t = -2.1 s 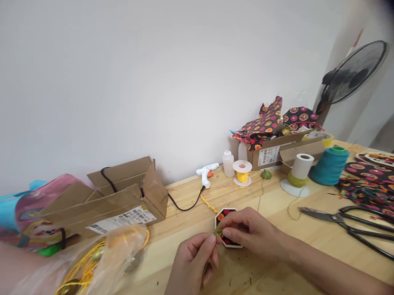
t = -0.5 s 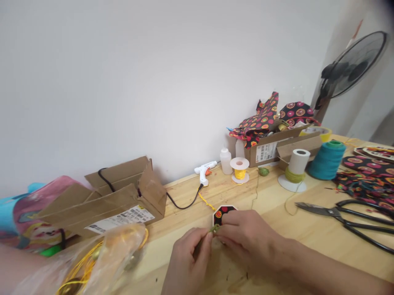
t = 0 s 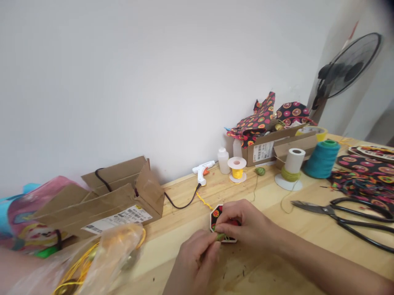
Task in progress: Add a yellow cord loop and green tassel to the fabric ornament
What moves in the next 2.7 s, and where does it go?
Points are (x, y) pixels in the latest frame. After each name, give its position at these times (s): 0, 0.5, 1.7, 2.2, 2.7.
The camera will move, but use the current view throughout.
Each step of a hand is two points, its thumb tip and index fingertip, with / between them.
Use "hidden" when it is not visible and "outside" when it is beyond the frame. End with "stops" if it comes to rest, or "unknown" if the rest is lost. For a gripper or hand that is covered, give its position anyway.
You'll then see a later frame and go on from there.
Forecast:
green thread tassel: (219, 237) (212, 230) (219, 237) (212, 233) (215, 239)
left hand: (219, 242)/(222, 257) (211, 234)/(215, 250) (218, 241)/(223, 259) (218, 236)/(222, 252) (216, 233)/(220, 221)
right hand: (217, 226)/(217, 234) (222, 234)/(222, 242) (214, 231)/(215, 236) (214, 227)/(216, 235) (218, 231)/(216, 241)

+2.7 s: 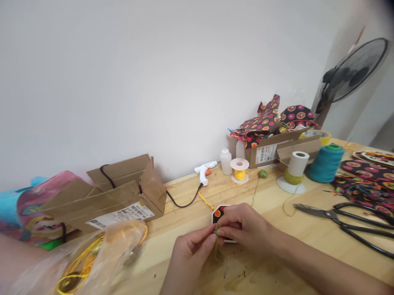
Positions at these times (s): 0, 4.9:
green thread tassel: (217, 239) (223, 258)
right hand: (220, 231)/(218, 241) (234, 257)/(228, 255)

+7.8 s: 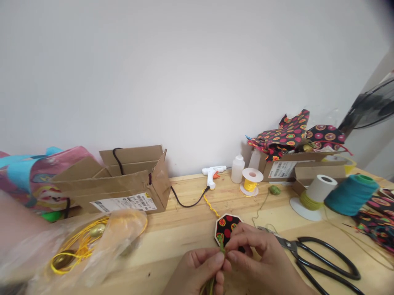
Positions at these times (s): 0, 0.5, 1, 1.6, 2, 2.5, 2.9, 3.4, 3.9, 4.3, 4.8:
green thread tassel: (221, 255) (223, 256) (225, 257) (227, 256) (226, 254) (227, 255) (223, 257) (222, 249) (230, 253) (231, 256) (233, 261)
left hand: (227, 251)/(230, 269) (228, 252)/(231, 268) (231, 254)/(237, 268) (233, 256)/(237, 272) (232, 253)/(239, 269) (233, 254)/(237, 263) (229, 255)/(235, 263) (228, 252)/(228, 251) (229, 259)/(236, 257) (230, 262)/(238, 259) (236, 263)/(240, 261)
right hand: (229, 252)/(226, 254) (231, 251)/(231, 258) (239, 249)/(234, 258) (235, 249)/(235, 264) (239, 253)/(229, 256) (235, 254)/(234, 266) (233, 264)/(232, 273) (242, 243)/(238, 246) (240, 245)/(231, 246) (239, 249)/(230, 253) (248, 247)/(240, 253)

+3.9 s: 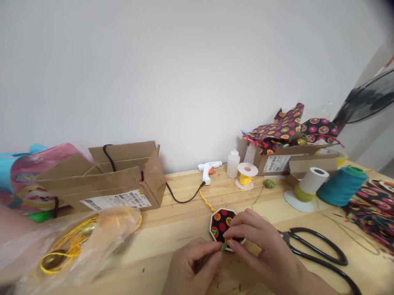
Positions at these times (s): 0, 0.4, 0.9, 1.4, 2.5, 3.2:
green thread tassel: (223, 247) (224, 250) (226, 254) (224, 258) (228, 257) (228, 253)
left hand: (222, 252)/(230, 250) (223, 256)/(231, 252) (229, 256)/(234, 254) (227, 256)/(229, 263) (229, 259)/(228, 262) (228, 251)/(223, 281)
right hand: (233, 239)/(224, 240) (232, 243)/(223, 247) (241, 240)/(233, 247) (238, 232)/(231, 237) (234, 238)/(238, 252) (231, 234)/(236, 248)

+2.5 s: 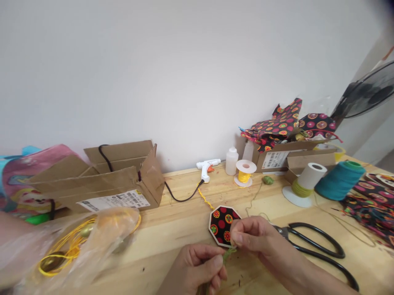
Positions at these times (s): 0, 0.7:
left hand: (228, 256)/(227, 259) (226, 249)/(222, 278)

